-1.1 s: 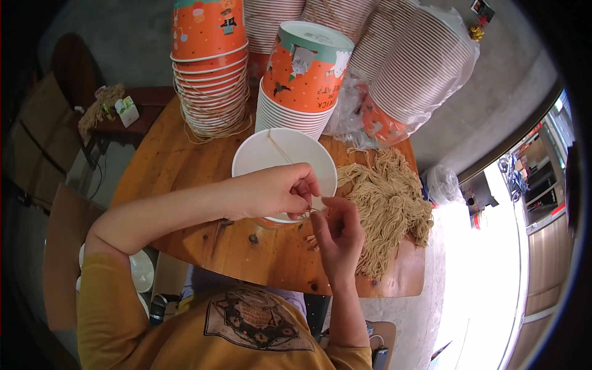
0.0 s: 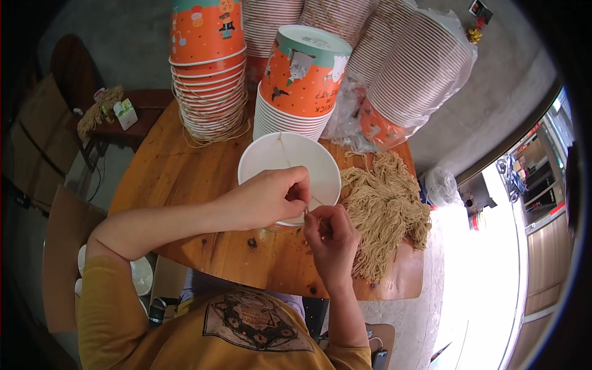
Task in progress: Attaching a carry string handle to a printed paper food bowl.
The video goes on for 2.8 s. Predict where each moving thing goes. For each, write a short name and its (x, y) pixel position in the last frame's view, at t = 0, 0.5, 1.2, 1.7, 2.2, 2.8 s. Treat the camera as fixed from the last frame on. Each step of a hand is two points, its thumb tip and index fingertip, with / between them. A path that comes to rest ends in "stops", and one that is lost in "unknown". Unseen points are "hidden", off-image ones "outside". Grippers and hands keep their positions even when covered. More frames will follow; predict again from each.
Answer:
paper food bowl with white interior: (290, 177) (291, 176) (291, 176) (292, 175) (292, 175) (325, 172)
tan string handle: (305, 189) (299, 174) (309, 184) (315, 179) (313, 193) (334, 186)
left hand: (302, 207)/(300, 200) (302, 212)/(303, 205) (304, 208)/(311, 186) (309, 209)/(316, 177) (309, 215)/(321, 175) (310, 215)/(324, 183)
right hand: (308, 218)/(316, 217) (312, 217)/(319, 215) (315, 217)/(323, 216) (323, 225)/(323, 210) (319, 219)/(323, 213) (324, 211)/(320, 220)

